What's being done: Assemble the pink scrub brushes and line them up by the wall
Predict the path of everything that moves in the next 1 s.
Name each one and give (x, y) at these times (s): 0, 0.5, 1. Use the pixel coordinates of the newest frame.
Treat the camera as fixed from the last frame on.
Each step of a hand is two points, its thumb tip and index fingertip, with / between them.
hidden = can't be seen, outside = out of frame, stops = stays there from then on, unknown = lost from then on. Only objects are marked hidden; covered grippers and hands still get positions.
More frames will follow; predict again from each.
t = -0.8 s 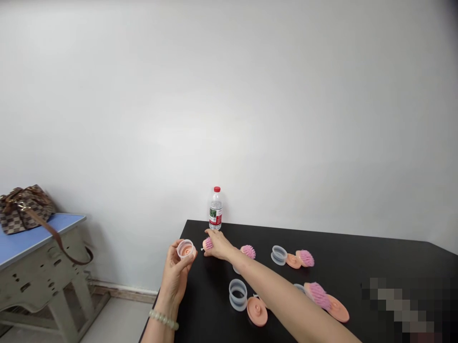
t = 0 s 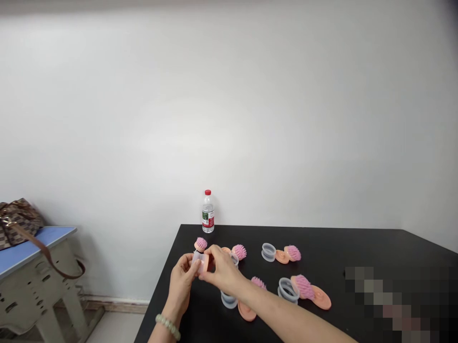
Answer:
clear plastic brush body: (198, 262) (178, 257) (185, 255)
peach round lid: (205, 265) (209, 253) (197, 259)
left hand: (201, 257)/(200, 258) (184, 256)/(176, 248) (188, 253)/(184, 248)
right hand: (202, 274)/(201, 260) (207, 263)/(206, 248) (195, 258)/(196, 252)

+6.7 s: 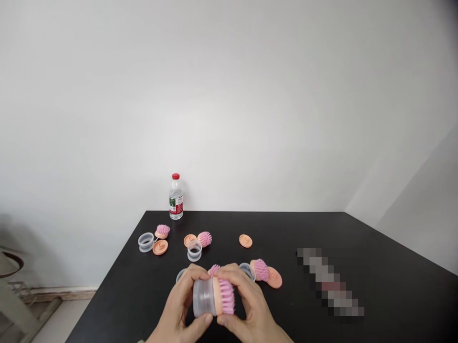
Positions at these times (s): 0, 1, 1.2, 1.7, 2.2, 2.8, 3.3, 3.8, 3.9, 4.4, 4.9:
pink bristle brush head: (223, 296) (223, 299) (223, 303) (223, 306) (222, 311) (220, 314) (224, 308) (225, 310) (223, 301) (193, 281) (187, 279)
clear plastic brush body: (204, 297) (203, 300) (203, 302) (203, 305) (203, 309) (201, 315) (204, 306) (204, 306) (205, 308) (203, 299) (202, 288)
left hand: (210, 313)/(210, 281) (207, 297)/(211, 291) (208, 301)/(210, 295) (207, 317)/(203, 304) (203, 316)/(203, 305) (204, 292)/(209, 310) (211, 304)/(212, 304) (215, 319)/(213, 308) (215, 322)/(210, 305) (201, 304)/(204, 269) (201, 304)/(194, 264)
right hand: (221, 327)/(216, 280) (221, 310)/(217, 297) (219, 318)/(216, 297) (221, 330)/(215, 293) (221, 331)/(213, 300) (220, 328)/(208, 328) (215, 337)/(216, 294) (214, 342)/(212, 294) (215, 341)/(214, 284) (242, 242)/(238, 231) (236, 240)/(236, 236)

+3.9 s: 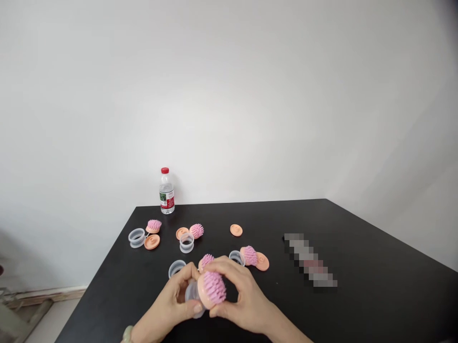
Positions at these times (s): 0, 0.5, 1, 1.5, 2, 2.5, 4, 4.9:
pink bristle brush head: (212, 289) (182, 273) (175, 272) (174, 271) (177, 280) (177, 282) (180, 283) (245, 205)
clear plastic brush body: (195, 296) (193, 289) (191, 279) (190, 271) (191, 278) (191, 283) (197, 282) (243, 211)
peach round lid: (236, 230) (236, 230) (234, 231) (206, 277) (201, 282) (198, 284) (206, 282) (242, 214)
left hand: (204, 308)/(201, 293) (190, 293)/(195, 260) (191, 293)/(184, 257) (191, 283)/(185, 259) (199, 293)/(191, 267) (199, 290)/(186, 277) (198, 311)/(192, 268) unknown
right hand: (205, 325)/(203, 273) (232, 232)/(228, 222) (227, 231)/(227, 227) (201, 284)/(199, 258) (203, 298)/(200, 258) (203, 296)/(194, 275) (201, 306)/(199, 266) (239, 205)/(239, 204)

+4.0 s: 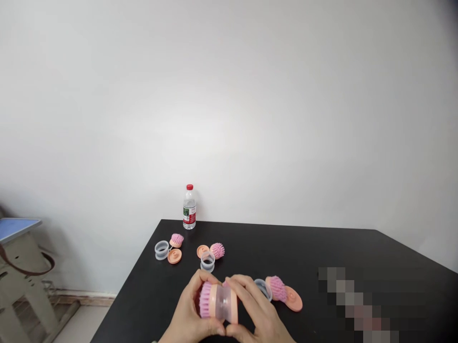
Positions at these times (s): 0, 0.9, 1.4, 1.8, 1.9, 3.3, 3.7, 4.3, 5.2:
pink bristle brush head: (208, 300) (271, 227) (278, 223) (275, 221) stops
clear plastic brush body: (223, 303) (269, 234) (277, 227) stops
peach round lid: (233, 305) (267, 237) (276, 230) stops
pink bristle brush head: (217, 251) (217, 251) (217, 251) (217, 251) (217, 251) (215, 250) (222, 244) (228, 291) (228, 304)
clear plastic brush body: (208, 262) (208, 262) (208, 262) (208, 262) (208, 262) (188, 258) (194, 267) (210, 292) (209, 299)
right hand: (229, 331)/(226, 286) (264, 226)/(264, 225) (274, 224)/(277, 224) (271, 229)/(275, 219) (270, 235)/(272, 222) (213, 266)/(209, 244) (218, 254)/(218, 240) (221, 314)/(219, 284) (225, 331)/(220, 292)

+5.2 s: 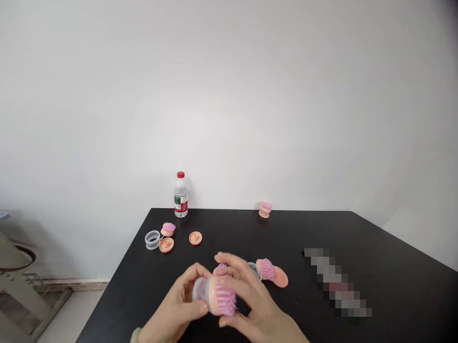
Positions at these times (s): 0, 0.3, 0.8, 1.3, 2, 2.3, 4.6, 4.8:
pink bristle brush head: (222, 297) (222, 285) (225, 295) (225, 304) (219, 282) (217, 280) (181, 250) (166, 249)
clear plastic brush body: (202, 292) (203, 287) (205, 293) (204, 297) (200, 285) (198, 285) (182, 265) (179, 254)
left hand: (210, 307)/(211, 284) (213, 305)/(207, 277) (214, 312)/(210, 281) (213, 304)/(215, 293) (212, 299)/(205, 273) (210, 295)/(203, 273) (180, 255)/(172, 241) (173, 252)/(169, 240)
right hand: (218, 321)/(214, 285) (213, 313)/(212, 271) (219, 315)/(215, 282) (234, 301)/(216, 309) (217, 304)/(217, 260) (218, 310)/(218, 256) (192, 244)/(192, 234) (187, 241)/(187, 239)

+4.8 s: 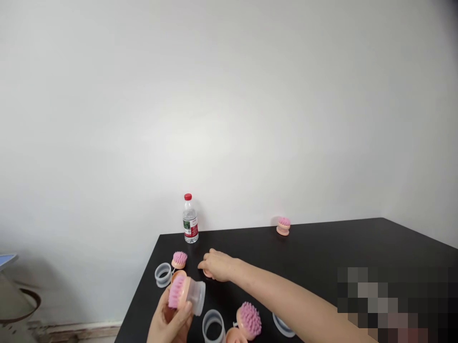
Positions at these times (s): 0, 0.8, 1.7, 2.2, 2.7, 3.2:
pink bristle brush head: (178, 291) (206, 328) (212, 341) (215, 339) (213, 339) (214, 332)
clear plastic brush body: (195, 296) (221, 323) outside outside (231, 335) (231, 328)
peach round lid: (208, 272) (236, 321) outside outside (243, 334) (242, 325)
left hand: (187, 296)/(182, 277) (222, 342)/(215, 311) outside/(217, 341) outside outside/(221, 323) outside/(220, 317)
right hand: (201, 274)/(200, 271) outside/(249, 330) outside/(241, 342) outside/(246, 339) outside/(238, 299) outside/(236, 294)

